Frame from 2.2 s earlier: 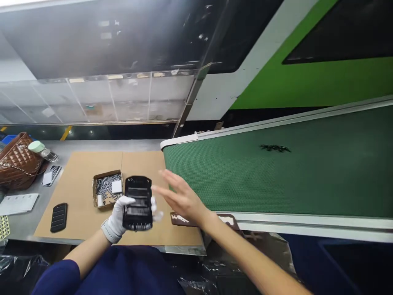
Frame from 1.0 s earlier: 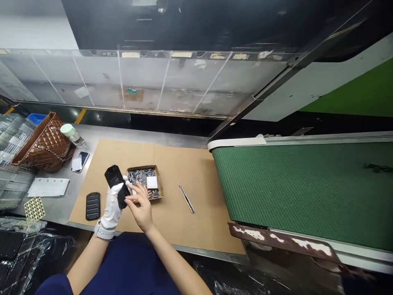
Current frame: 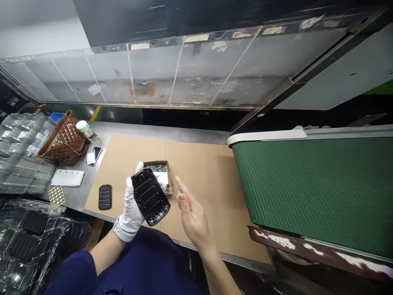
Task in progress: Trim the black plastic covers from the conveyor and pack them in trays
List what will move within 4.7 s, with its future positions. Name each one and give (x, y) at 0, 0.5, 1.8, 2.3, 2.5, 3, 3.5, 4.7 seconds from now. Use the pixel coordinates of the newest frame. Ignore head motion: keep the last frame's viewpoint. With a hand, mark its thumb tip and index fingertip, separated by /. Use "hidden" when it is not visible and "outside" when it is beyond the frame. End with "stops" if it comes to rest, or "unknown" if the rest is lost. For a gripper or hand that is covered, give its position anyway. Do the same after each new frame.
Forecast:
black ribbed plastic cover: (150, 196) (152, 204) (152, 210) (151, 204) (134, 201) (123, 218) (119, 205) hidden
silver utility knife: (182, 193) hidden (181, 218) (182, 217) (180, 213) (179, 207) stops
white folded wipe: (162, 178) (162, 178) (162, 178) (162, 178) (162, 178) (159, 176) (127, 198) (135, 180)
left hand: (130, 177)/(141, 164) (132, 191)/(145, 170) (135, 197)/(145, 172) (133, 191)/(145, 171) (114, 183)/(133, 174) (124, 211)/(126, 207) (123, 200)/(128, 198) unknown
right hand: (177, 194)/(174, 178) (159, 199)/(155, 177) (153, 207)/(149, 181) (153, 201)/(147, 179) (188, 187)/(184, 177) (155, 178)/(155, 170) (120, 207)/(113, 193) (132, 187)/(135, 172)

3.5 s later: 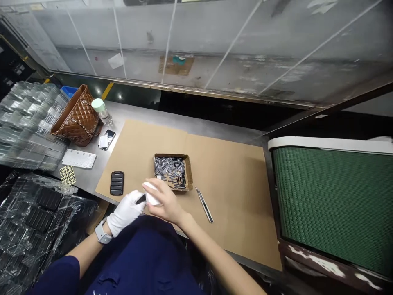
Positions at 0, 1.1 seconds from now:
white folded wipe: (152, 193) (160, 173)
right hand: (144, 202)/(137, 187) (158, 182)/(163, 166)

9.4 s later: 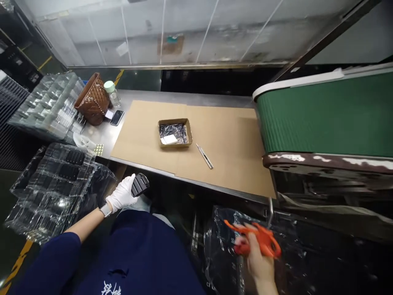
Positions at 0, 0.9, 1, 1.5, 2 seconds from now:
black ribbed plastic cover: (140, 184) (109, 253) (106, 252) (100, 246) hidden
orange air blow gun: (259, 238) (152, 240) (151, 238) (150, 247) (156, 239)
left hand: (136, 194)/(135, 174) (111, 264)/(111, 235) (113, 262)/(107, 232) (96, 236)/(113, 230) (118, 236)/(125, 217)
right hand: (244, 230)/(239, 221) (143, 244)/(160, 250) (143, 248)/(160, 254) (144, 251)/(157, 259) (147, 249)/(165, 254)

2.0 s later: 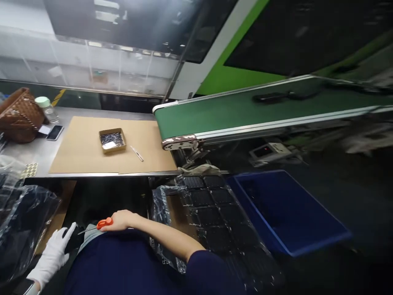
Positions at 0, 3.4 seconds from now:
left hand: (67, 251)/(74, 226) (65, 216)/(74, 207)
right hand: (97, 233)/(115, 233) (79, 190)/(82, 197)

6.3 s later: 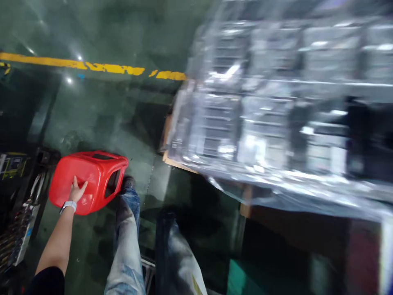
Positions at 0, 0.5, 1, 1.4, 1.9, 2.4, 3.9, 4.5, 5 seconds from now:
red plastic stool: (86, 182) (159, 206) (314, 248) hidden hidden hidden hidden hidden hidden
left hand: (86, 180)/(73, 175) (160, 208)/(141, 194) (278, 241)/(257, 236) unknown

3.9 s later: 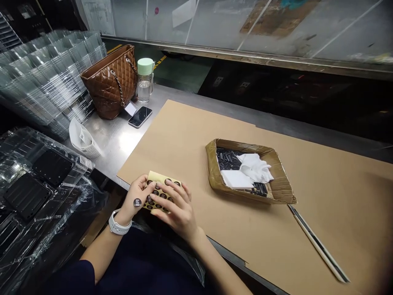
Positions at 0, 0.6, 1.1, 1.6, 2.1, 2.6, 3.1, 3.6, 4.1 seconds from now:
yellow sheet of round black stickers: (161, 193) (155, 195) (154, 197) (152, 200) (157, 203) (155, 201) (153, 200) (151, 201) hidden
left hand: (159, 182)/(157, 182) (158, 183)/(157, 181) (159, 186)/(157, 185) (156, 186)/(153, 185) (158, 189)/(148, 191) unknown
right hand: (155, 203)/(153, 196) (171, 186)/(167, 184) (164, 189)/(159, 188) (168, 190)/(165, 183) (173, 184)/(169, 186) (145, 209)/(143, 200) (159, 190)/(158, 185) (161, 188)/(158, 186) (143, 199)/(139, 196)

